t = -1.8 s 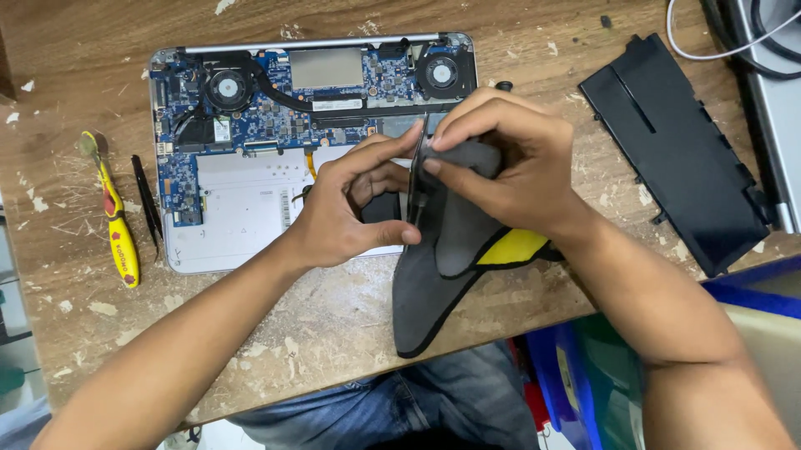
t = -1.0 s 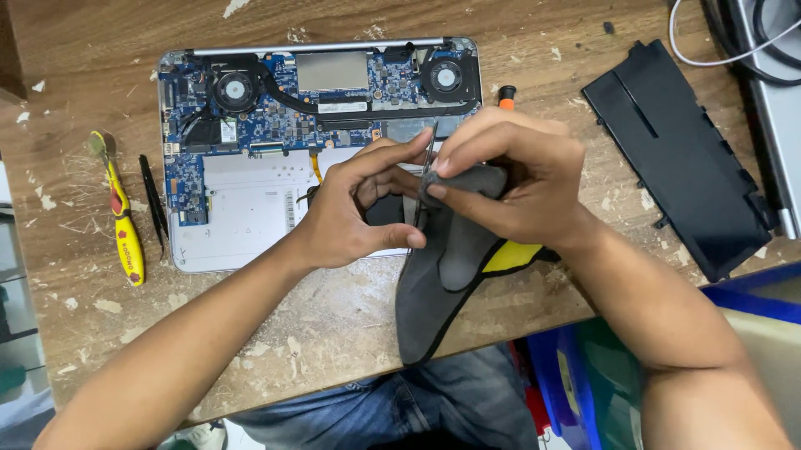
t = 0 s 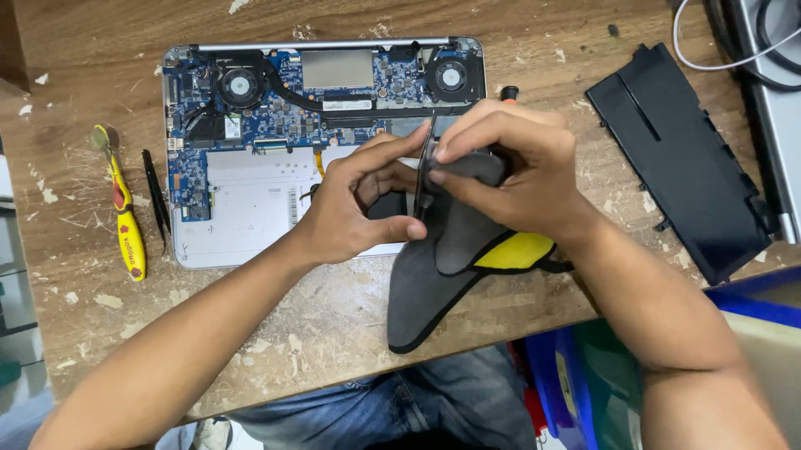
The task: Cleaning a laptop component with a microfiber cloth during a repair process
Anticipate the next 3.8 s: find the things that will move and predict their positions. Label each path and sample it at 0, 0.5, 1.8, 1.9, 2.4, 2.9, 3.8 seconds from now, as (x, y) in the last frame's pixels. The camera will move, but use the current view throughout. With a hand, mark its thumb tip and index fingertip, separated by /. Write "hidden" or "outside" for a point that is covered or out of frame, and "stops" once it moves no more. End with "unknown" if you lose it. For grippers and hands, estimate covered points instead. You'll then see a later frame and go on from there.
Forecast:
gray and yellow microfiber cloth: (461, 245) (457, 248) (457, 252) (458, 239) (463, 226) (459, 232) (459, 248)
right hand: (426, 172)/(443, 159) (428, 168)/(442, 156) (437, 167)/(460, 158) (443, 145)/(463, 136) (446, 119)/(460, 106) (432, 145)/(449, 135) (432, 162)/(452, 153)

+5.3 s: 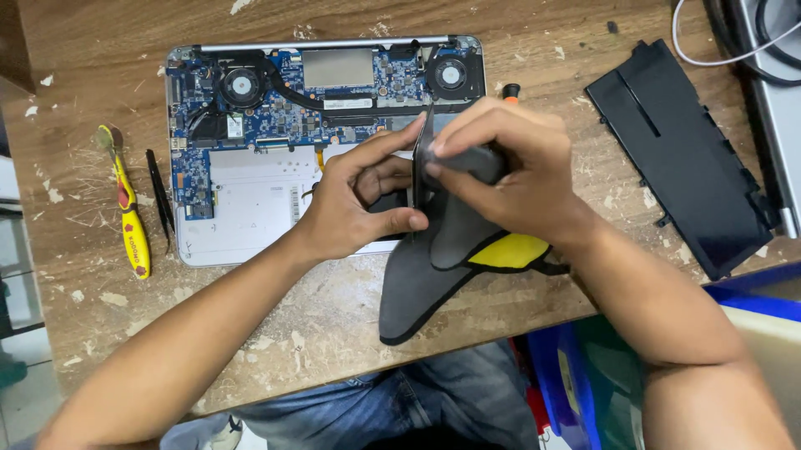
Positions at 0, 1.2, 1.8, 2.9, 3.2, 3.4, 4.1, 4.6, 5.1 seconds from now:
gray laptop touchpad: (423, 166) (417, 164) (422, 168) (425, 170) (427, 175) (427, 175) (421, 182) stops
gray and yellow microfiber cloth: (456, 241) (456, 241) (458, 247) (459, 250) (457, 243) (458, 241) (461, 232) (464, 224) (466, 222)
left hand: (422, 223)/(420, 122) (416, 214)/(416, 122) (420, 218)/(422, 126) (421, 224)/(424, 129) (422, 229)/(429, 136) (421, 231)/(431, 137) (419, 237)/(431, 140) (413, 235)/(430, 140) (409, 236)/(432, 143)
right hand: (424, 162)/(440, 156) (422, 162)/(433, 157) (421, 172)/(437, 166) (422, 175)/(442, 167) (435, 153)/(452, 151) (436, 148)/(456, 146) (439, 136)/(461, 129) (444, 122)/(459, 118) (444, 118)/(461, 114)

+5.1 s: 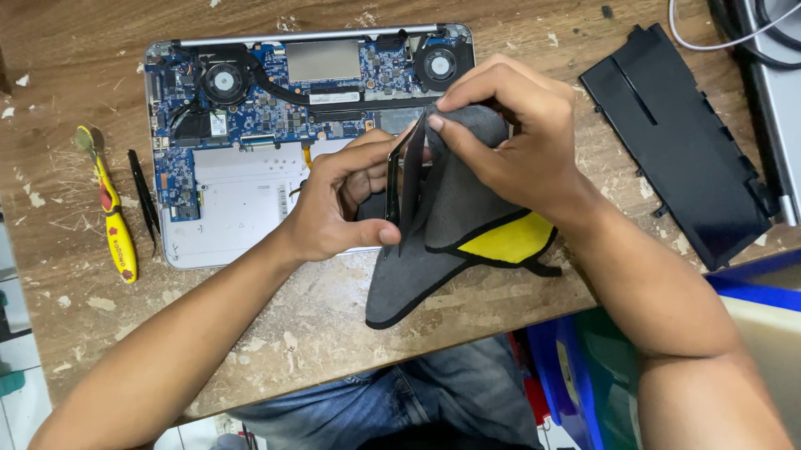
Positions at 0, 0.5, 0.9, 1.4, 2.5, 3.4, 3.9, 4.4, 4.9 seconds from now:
gray laptop touchpad: (404, 177) (399, 168) (390, 156) (395, 154) (392, 142) (371, 134) (370, 136) (375, 130) (383, 137)
gray and yellow microfiber cloth: (456, 219) (452, 221) (451, 226) (447, 242) (447, 256) (451, 250) (454, 245) (446, 241) (443, 235)
left hand: (396, 234)/(419, 138) (396, 223)/(410, 138) (389, 204)/(397, 128) (401, 209)/(401, 130) (398, 204)/(394, 120) (363, 169)/(379, 94) (348, 153)/(379, 115) (345, 131)/(369, 104) (353, 135)/(381, 121)
right hand: (430, 111)/(446, 107) (419, 122)/(431, 115) (413, 134)/(422, 127) (403, 165)/(417, 155) (400, 209)/(408, 195) (408, 198)/(409, 186) (418, 188)/(418, 179) (416, 161)/(416, 158) (421, 151)/(415, 148)

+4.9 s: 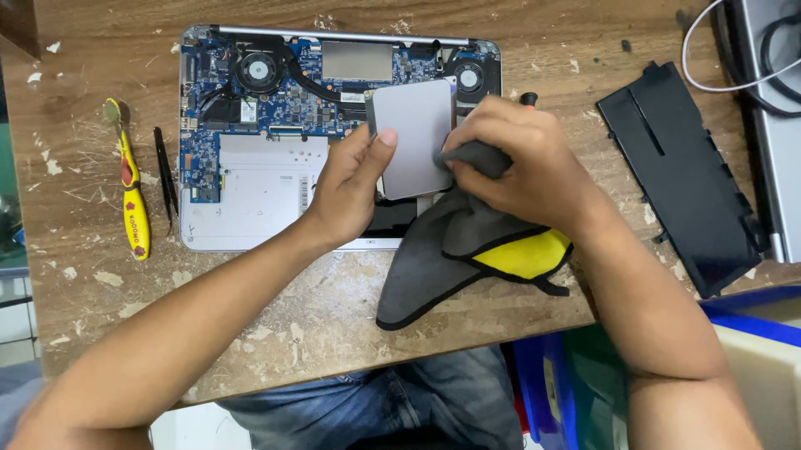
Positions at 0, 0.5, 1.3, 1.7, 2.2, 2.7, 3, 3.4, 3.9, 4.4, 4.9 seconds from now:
gray laptop touchpad: (413, 140) (415, 142) (423, 150) (431, 160) (431, 171) (428, 168) (428, 159) (435, 166) (417, 143) (412, 155) (434, 182)
gray and yellow microfiber cloth: (466, 239) (469, 234) (468, 237) (469, 241) (471, 244) (462, 252) (461, 259) (466, 255) (458, 257) (472, 244) (472, 244)
left hand: (387, 135)/(411, 125) (389, 136)/(416, 127) (378, 143)/(432, 152) (398, 160)/(442, 151) (414, 193)/(430, 119) (428, 203)/(420, 110) (430, 200)/(417, 93) (436, 214)/(436, 114) (420, 184)/(411, 91) (406, 182)/(423, 102) (433, 229)/(443, 131)
right hand: (452, 157)/(448, 153) (455, 138)/(458, 131) (448, 144)/(454, 138) (443, 152)/(452, 144) (442, 161)/(450, 152) (438, 171)/(443, 164) (432, 199)/(443, 186) (441, 179)/(447, 169) (431, 209)/(434, 197) (439, 168)/(439, 160) (446, 165)/(452, 155)

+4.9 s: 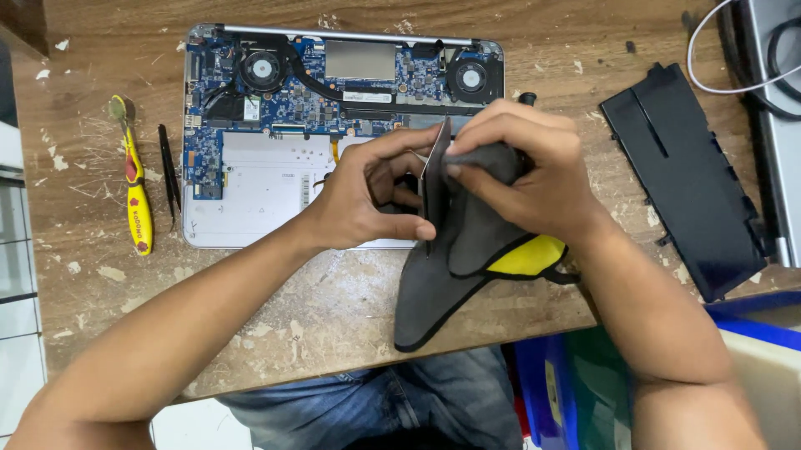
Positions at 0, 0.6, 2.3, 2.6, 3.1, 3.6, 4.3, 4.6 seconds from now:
gray laptop touchpad: (434, 181) (417, 130) (429, 146) (428, 141) (415, 141) (414, 147) (419, 160) (423, 162)
gray and yellow microfiber cloth: (471, 244) (472, 238) (498, 243) (493, 240) (485, 217) stops
left hand: (432, 228)/(444, 131) (397, 141)/(408, 153) unknown
right hand: (446, 164)/(452, 154) (439, 147)/(443, 133) (452, 161)/(460, 149) (454, 156)/(462, 144) (461, 132)/(468, 115) (467, 148)/(468, 128) (473, 135)/(480, 123) (484, 125)/(491, 117)

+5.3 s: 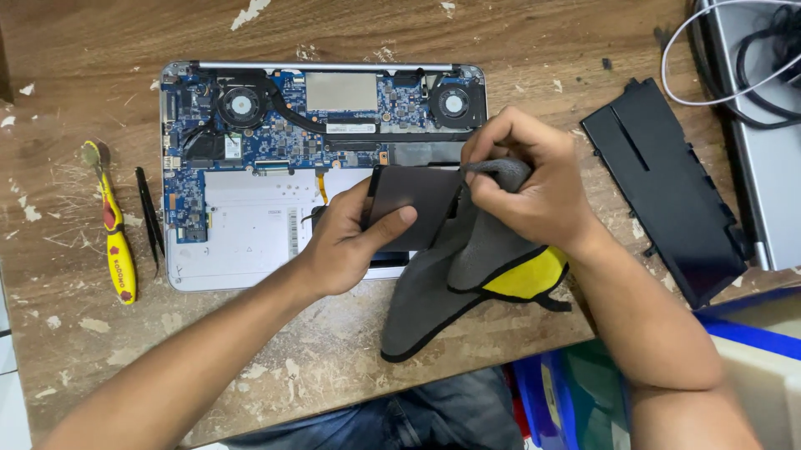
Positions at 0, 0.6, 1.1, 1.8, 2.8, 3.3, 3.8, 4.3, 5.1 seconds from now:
gray laptop touchpad: (413, 206) (414, 215) (398, 194) (390, 166) (413, 185) (408, 184) (410, 185) (413, 190) (418, 194)
gray and yellow microfiber cloth: (471, 259) (474, 266) (468, 270) (481, 267) (493, 247) stops
left hand: (411, 210)/(421, 204) (412, 211)/(418, 211) (400, 184)/(405, 180) (369, 181)/(368, 171) (405, 202)/(394, 174) (403, 201)/(390, 175) (405, 203)/(394, 179) (409, 206)/(399, 175) (415, 211)/(410, 180)
right hand: (467, 173)/(472, 160) (473, 191)/(479, 180) (446, 181)/(462, 168) (460, 189)/(459, 170) (486, 142)/(510, 138) (482, 143)/(506, 137) (478, 148)/(499, 141) (486, 150)/(504, 145) (482, 156)/(498, 151)

